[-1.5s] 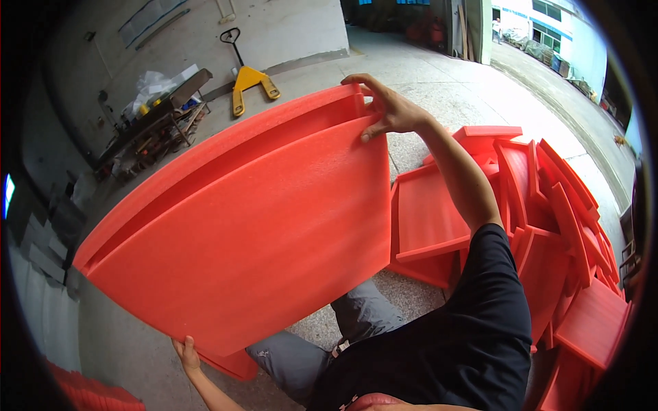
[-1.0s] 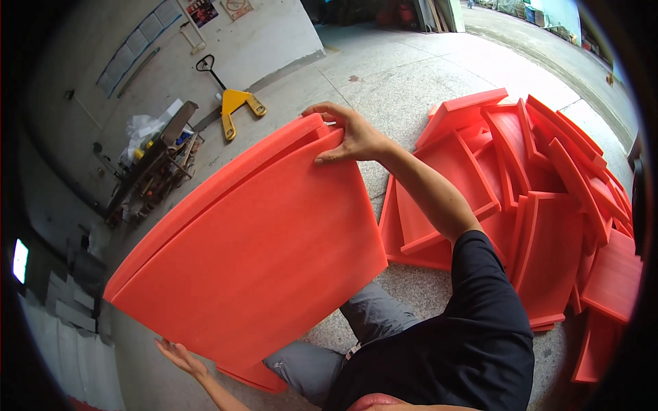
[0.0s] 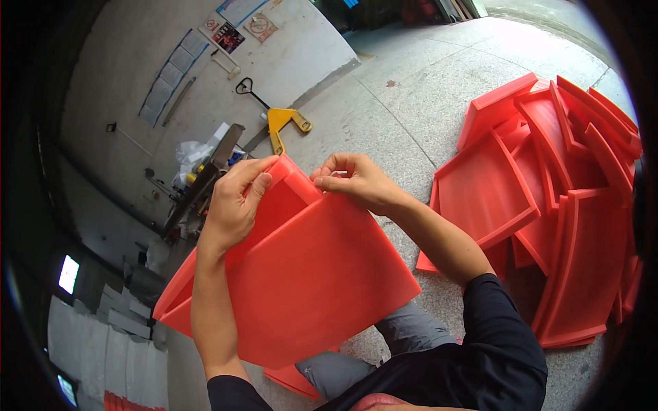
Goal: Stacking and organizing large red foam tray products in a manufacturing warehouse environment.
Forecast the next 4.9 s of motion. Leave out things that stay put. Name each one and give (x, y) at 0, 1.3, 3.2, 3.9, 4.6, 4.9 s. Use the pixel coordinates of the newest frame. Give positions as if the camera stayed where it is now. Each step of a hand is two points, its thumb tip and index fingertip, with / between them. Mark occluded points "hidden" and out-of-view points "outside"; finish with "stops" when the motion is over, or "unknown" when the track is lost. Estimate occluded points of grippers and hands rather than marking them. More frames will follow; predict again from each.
red foam tray: (269, 206) (278, 210) (397, 150) (451, 189) (380, 266) (327, 267)
left hand: (269, 172)/(273, 157) (280, 181)/(286, 160) (341, 155)/(350, 145) (408, 167)/(407, 159) (331, 261)/(329, 265) (276, 265)/(270, 269)
right hand: (318, 185)/(318, 176) (309, 197)/(305, 174) unknown

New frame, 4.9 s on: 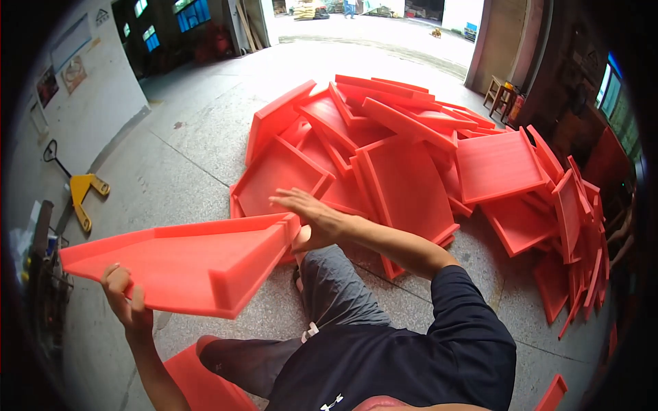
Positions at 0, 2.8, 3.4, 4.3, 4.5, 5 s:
red foam tray: (180, 265) (93, 332) hidden hidden outside outside
red foam tray: (408, 193) (188, 376) hidden hidden outside (178, 409)
left hand: (135, 287)/(133, 287) (115, 389)/(108, 381) unknown
right hand: (293, 250)/(274, 195) (221, 251)/(210, 243) (91, 261)/(76, 256) (118, 270)/(111, 265) (162, 282)/(151, 273) (197, 258)/(189, 252)

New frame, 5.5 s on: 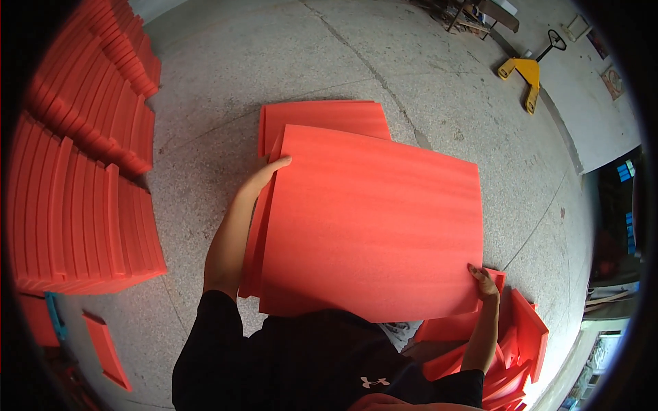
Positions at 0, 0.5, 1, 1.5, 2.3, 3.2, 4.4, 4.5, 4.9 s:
red foam tray: (255, 241) (254, 228) (256, 218) (246, 239) (248, 102) (322, 96) (338, 95) (345, 98) hidden
red foam tray: (375, 226) (382, 227) (381, 239) (370, 240) (345, 113) (354, 136) (363, 142) (359, 147) (347, 153)
left hand: (290, 160)/(285, 155) (283, 142)/(281, 141) (281, 140)/(280, 139) (271, 174)/(281, 177) (248, 134)/(241, 125) (244, 162)/(247, 167) (244, 197)/(244, 166) (249, 196)/(245, 171) (226, 182)/(225, 180)
right hand: (470, 269)/(466, 264) (469, 296)/(464, 291) (465, 294)/(460, 289) (463, 278)/(458, 273) (427, 131)/(427, 128) (381, 161)/(380, 164) (378, 192)/(388, 172) (378, 193)/(395, 174) (436, 255)/(447, 250)

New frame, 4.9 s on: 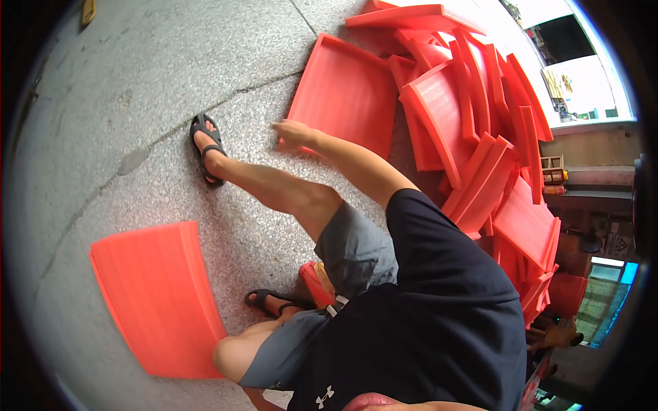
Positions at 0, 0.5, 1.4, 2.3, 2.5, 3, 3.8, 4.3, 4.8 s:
red foam tray: (344, 98) (323, 112) (195, 175) (198, 197) (215, 175) (222, 205) (251, 234) (210, 245) (135, 315)
red foam tray: (437, 118) (437, 118) (437, 118) (503, 78) (429, 20) (306, 162) (293, 175) (305, 184) (182, 238)
left hand: (230, 384)/(226, 379) (195, 266)/(167, 249) (219, 299)/(197, 283) (222, 308)/(205, 290) (243, 281)/(230, 257) (286, 237)/(286, 221) (282, 238)/(271, 225) (258, 259)/(241, 245) (162, 358)/(138, 336)
right hand: (275, 150)/(271, 129) (328, 167)/(327, 162) (391, 124)/(403, 92) (615, 176)/(611, 162) (535, 162)/(525, 151) (405, 206)/(394, 208) (355, 240)/(355, 244) (401, 128)/(393, 133) (341, 104)/(326, 96)

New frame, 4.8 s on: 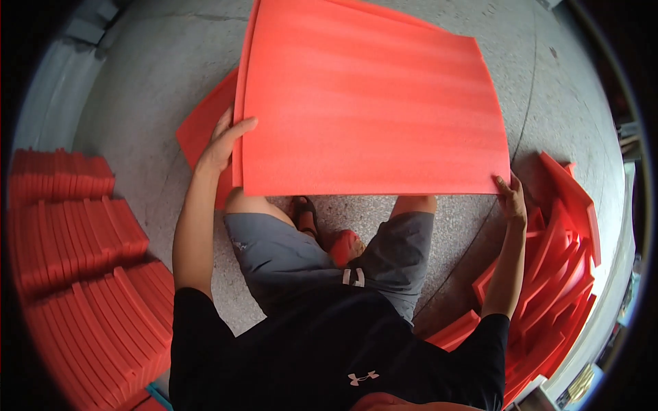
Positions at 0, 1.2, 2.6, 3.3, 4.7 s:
red foam tray: (240, 103) (220, 79) hidden hidden hidden
red foam tray: (365, 108) (256, 112) (289, 121) stops
red foam tray: hidden hidden (542, 251) (502, 273) (586, 239)
left hand: (252, 119)/(252, 98) (195, 185)/(196, 184) (170, 166)/(161, 156) (220, 133)/(210, 126) (489, 225)/(495, 202)
right hand: (497, 176)/(494, 165) (330, 112)/(338, 94) (513, 289)/(516, 296) (423, 323)/(430, 326) (543, 301)/(558, 307)

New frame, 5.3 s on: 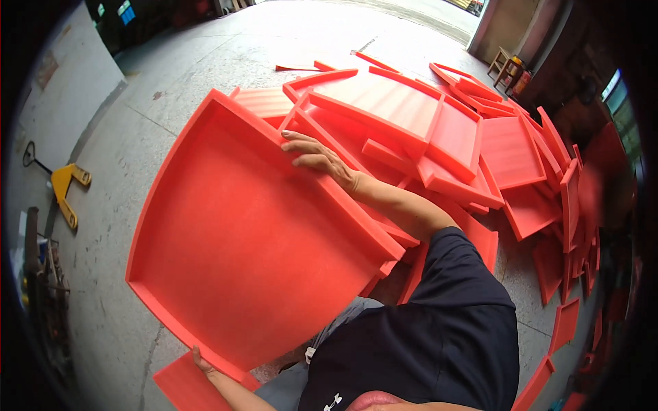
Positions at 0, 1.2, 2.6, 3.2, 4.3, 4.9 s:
red foam tray: (252, 236) outside (147, 381) (112, 376) outside outside
red foam tray: hidden (219, 299) (221, 388) (195, 401) (145, 388) outside
left hand: (191, 346)/(197, 327) outside outside outside outside outside
right hand: (302, 174)/(300, 156) (266, 163)/(260, 164) (232, 295)/(210, 280) (192, 290)/(150, 248) (205, 270)/(195, 251) (172, 369)/(169, 362)

